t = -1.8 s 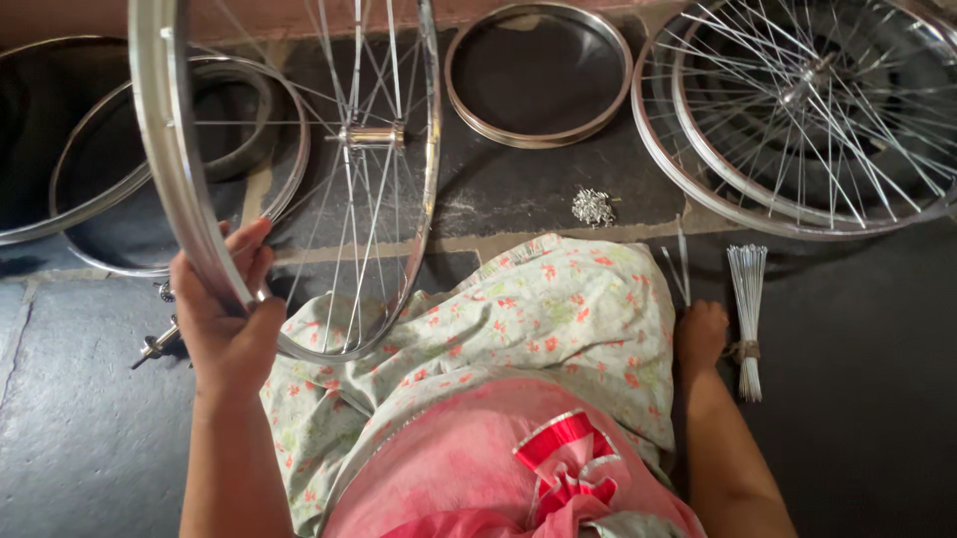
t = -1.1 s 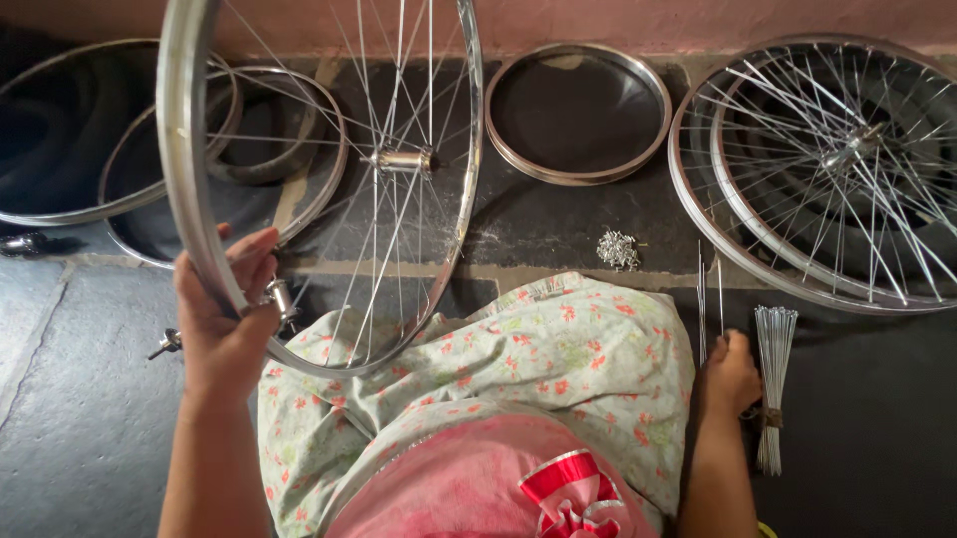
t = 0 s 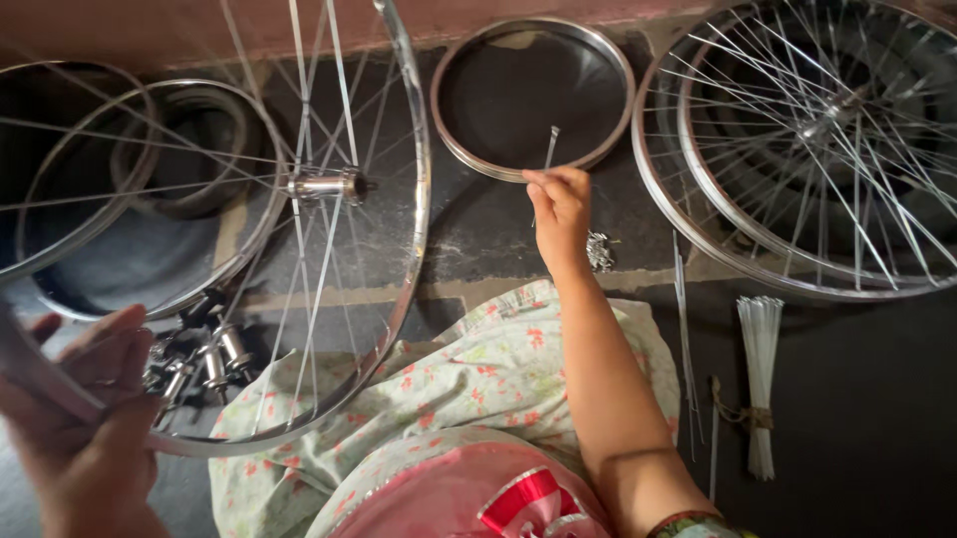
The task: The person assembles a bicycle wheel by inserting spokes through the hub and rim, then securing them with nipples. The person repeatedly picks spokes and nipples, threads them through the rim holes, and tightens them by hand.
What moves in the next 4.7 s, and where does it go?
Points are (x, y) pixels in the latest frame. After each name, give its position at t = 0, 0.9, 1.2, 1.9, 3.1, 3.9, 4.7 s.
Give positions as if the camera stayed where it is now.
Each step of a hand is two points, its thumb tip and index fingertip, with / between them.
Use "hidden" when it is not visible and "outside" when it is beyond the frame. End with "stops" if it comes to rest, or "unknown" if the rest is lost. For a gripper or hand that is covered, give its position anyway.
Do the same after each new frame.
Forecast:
partly laced silver bicycle wheel: (262, 179) (239, 198) (238, 195) (255, 193) (309, 187) (312, 194) (315, 207)
thin steel spoke: (546, 167) (478, 167) (480, 163) (466, 174) (456, 175) (427, 188) (421, 200)
left hand: (148, 394)/(47, 326) (146, 410)/(39, 338) (139, 412)/(27, 336) (167, 412)/(74, 334) (248, 410)/(165, 351) (254, 406)/(165, 339) (311, 206)/(320, 196)
right hand: (531, 187)/(527, 174) (490, 161)/(493, 159) (489, 161)/(489, 157) (464, 175)/(463, 172) (463, 179)/(455, 169) (422, 201)/(423, 183) (417, 209)/(413, 196)

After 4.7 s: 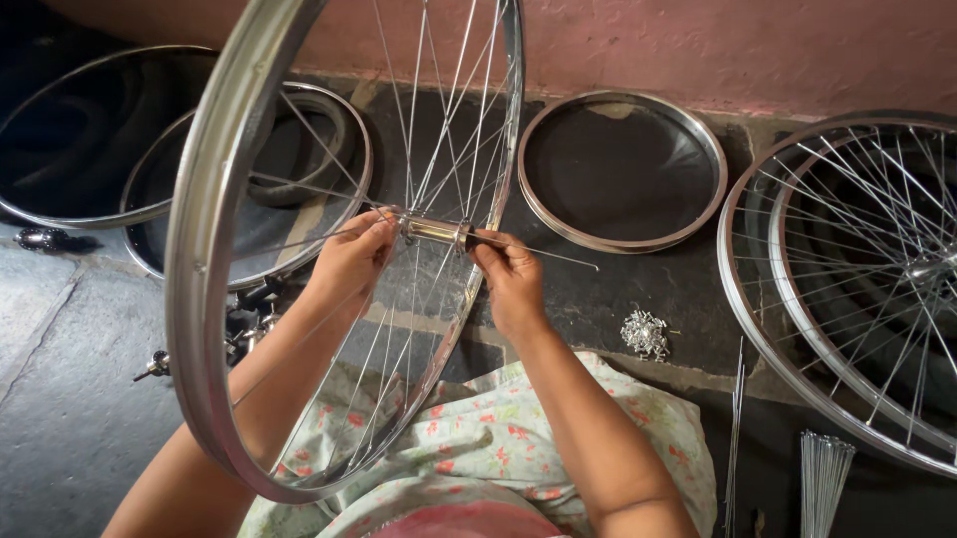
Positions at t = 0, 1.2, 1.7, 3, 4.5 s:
partly laced silver bicycle wheel: (386, 224) (377, 223) (378, 222) (364, 225) (367, 219)
thin steel spoke: (486, 241) (276, 179) (286, 157) (320, 306) hidden
left hand: (383, 222)/(393, 214) (253, 157)/(176, 159) (319, 158)/(200, 140) (158, 387)/(238, 361) (259, 409)/(260, 352)
right hand: (480, 248)/(479, 235) (480, 254)/(471, 236) (481, 253)/(474, 235) (473, 248)/(471, 231) (649, 300)/(646, 287)

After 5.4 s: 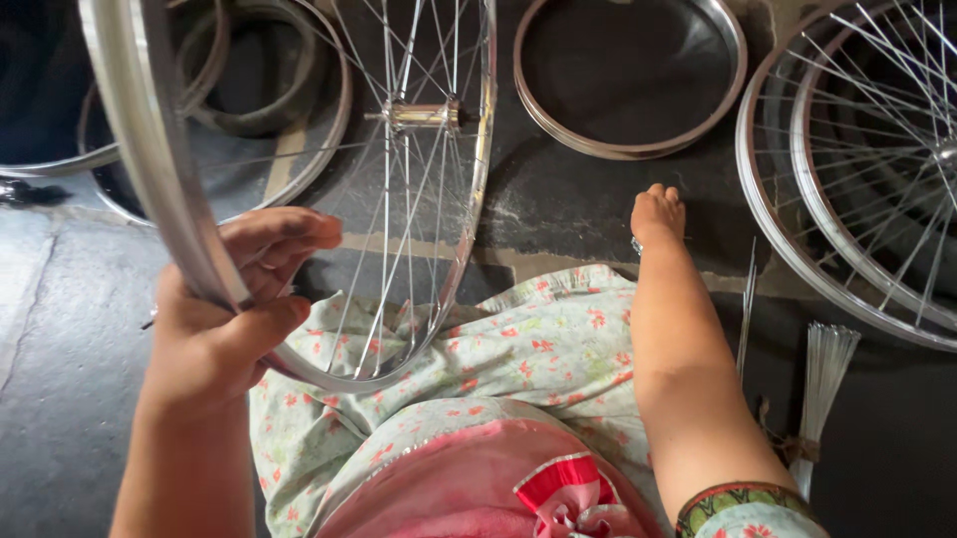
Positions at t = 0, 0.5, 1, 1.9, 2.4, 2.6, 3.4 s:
partly laced silver bicycle wheel: (344, 120) (407, 115) (455, 142) (471, 133) (469, 139) (447, 148) (455, 141)
small silver spoke nipple: hidden (538, 270) hidden hidden hidden (594, 332) (515, 275)
left hand: (302, 311)/(301, 229) (422, 269)/(409, 249) (540, 291)/(520, 271) (540, 258)/(540, 252) (513, 274)/(524, 261) (498, 271)/(509, 257) (515, 254)/(527, 243)
right hand: (638, 206)/(640, 201) (560, 250)/(556, 247) (485, 392)/(485, 384) (504, 399)/(506, 383) (510, 405)/(514, 393) (584, 350)/(593, 344) (523, 278)/(519, 274)

